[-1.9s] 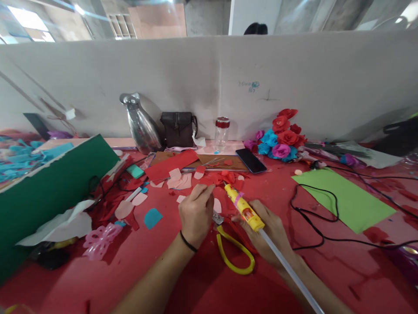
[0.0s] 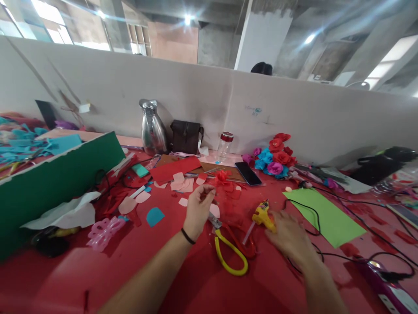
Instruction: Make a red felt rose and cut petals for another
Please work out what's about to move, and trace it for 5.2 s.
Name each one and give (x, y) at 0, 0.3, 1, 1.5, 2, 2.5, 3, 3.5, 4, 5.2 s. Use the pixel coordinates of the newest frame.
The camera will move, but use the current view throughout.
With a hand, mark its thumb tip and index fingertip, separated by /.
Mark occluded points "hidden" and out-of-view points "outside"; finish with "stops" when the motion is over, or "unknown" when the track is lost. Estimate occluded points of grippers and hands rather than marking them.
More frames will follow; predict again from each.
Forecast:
yellow hot glue gun: (264, 217) (263, 216) (250, 206) (244, 210) (243, 209) (245, 209) (248, 206) (247, 205) (245, 207) (271, 222)
red felt rose on a stem: (221, 178) (217, 178) (218, 180) (223, 182) (223, 181) (223, 181) (224, 180) (224, 181) (224, 181) (229, 185)
left hand: (218, 191)/(216, 191) (215, 189)/(214, 189) (216, 191)/(214, 191) (217, 195)/(218, 192) (215, 194)/(217, 192) (214, 195)/(218, 192) (214, 195)/(218, 191) (215, 195)/(219, 192) (214, 194)/(219, 192) (224, 197)/(223, 197)
right hand: (270, 226)/(266, 216) (269, 226)/(265, 218) (240, 212)/(245, 219) (235, 215)/(243, 220) (234, 215)/(243, 220) (236, 215)/(245, 221) (238, 211)/(244, 220) (237, 211)/(244, 221) (236, 212)/(243, 218) (233, 194)/(230, 199)

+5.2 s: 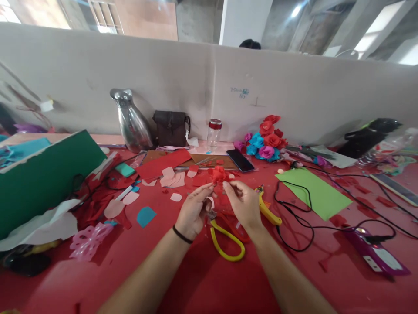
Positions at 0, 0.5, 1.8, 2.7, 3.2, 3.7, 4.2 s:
left hand: (214, 188)/(214, 188) (219, 191)/(218, 190) (219, 191)/(219, 190) (214, 187)/(216, 193) (212, 188)/(213, 191) (213, 188)/(214, 194) (212, 189)/(213, 197)
right hand: (223, 184)/(221, 189) (227, 187)/(225, 190) (225, 189)/(226, 190) (221, 194)/(223, 196) (220, 194)/(223, 198) stops

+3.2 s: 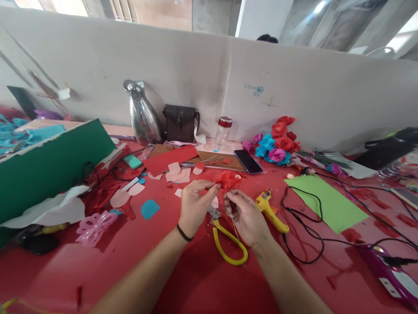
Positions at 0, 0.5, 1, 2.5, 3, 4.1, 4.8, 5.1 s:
left hand: (219, 187)/(220, 190) (220, 187)/(221, 193) (219, 188)/(219, 196) (216, 187)/(219, 190) (216, 189)/(221, 191) (219, 188)/(222, 176) (221, 194)/(221, 185) (220, 194)/(220, 188)

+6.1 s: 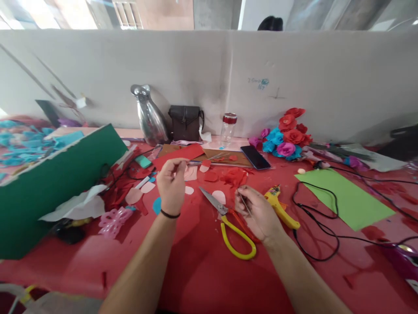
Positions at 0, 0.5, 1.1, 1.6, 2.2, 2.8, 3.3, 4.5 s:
red felt rose on a stem: (234, 178) (239, 176) (244, 175) (236, 177) (234, 179) (233, 179) (236, 177) (230, 182)
left hand: (183, 163)/(188, 163) (176, 185)/(177, 185) (192, 172)/(190, 173) (225, 189)/(229, 191) (226, 185)/(228, 186) (221, 182)/(223, 185) (176, 172)/(182, 163) (222, 190)/(223, 193)
right hand: (237, 190)/(240, 195) (242, 188)/(245, 192) (246, 186)/(249, 192) (240, 189)/(243, 193) (234, 192)/(237, 197) (234, 192)/(237, 199) (238, 190)/(242, 196) (230, 200)/(232, 205)

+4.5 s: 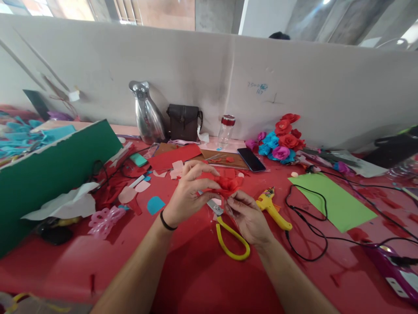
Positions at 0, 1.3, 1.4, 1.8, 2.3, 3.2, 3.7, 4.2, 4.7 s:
red felt rose on a stem: (228, 183) (229, 180) (225, 177) (226, 176) (235, 179) (231, 185) (219, 182) (222, 183) (225, 184)
left hand: (220, 191)/(220, 193) (234, 194)/(227, 195) (232, 190)/(227, 193) (231, 188)/(227, 191) (235, 192)/(232, 198) (226, 193)/(229, 193) (222, 190)/(219, 190) (215, 187)/(215, 181) (219, 186)/(220, 180)
right hand: (228, 201)/(229, 206) (231, 193)/(228, 198) (229, 192)/(227, 199) (234, 190)/(233, 193) (239, 188)/(244, 177) (237, 199)/(233, 199) (231, 210)/(235, 223) (234, 189)/(233, 194) (235, 189)/(232, 185)

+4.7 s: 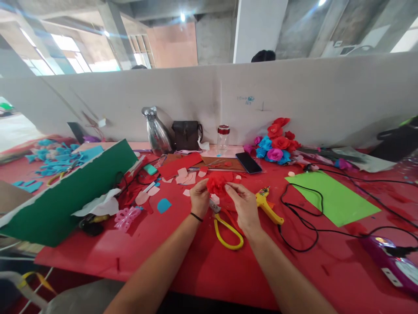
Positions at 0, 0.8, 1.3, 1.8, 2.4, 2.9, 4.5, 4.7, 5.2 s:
red felt rose on a stem: (219, 184) (208, 179) (208, 180) (244, 162) (240, 165) (230, 165) (207, 178) (197, 193) (155, 201)
left hand: (214, 186)/(215, 181) (211, 188)/(210, 188) (216, 187)/(214, 191) (182, 218)/(182, 213) (213, 192)/(215, 190) (235, 215)/(235, 236) (211, 188)/(210, 188) (206, 209)/(203, 207) (171, 210)/(169, 210)
right hand: (225, 187)/(224, 184) (228, 184)/(226, 192) (216, 195)/(214, 194) (235, 184)/(237, 183) (232, 184)/(233, 184) (226, 185)/(227, 189) (210, 200)/(206, 196) (205, 216)/(199, 214) (217, 246)/(214, 250)

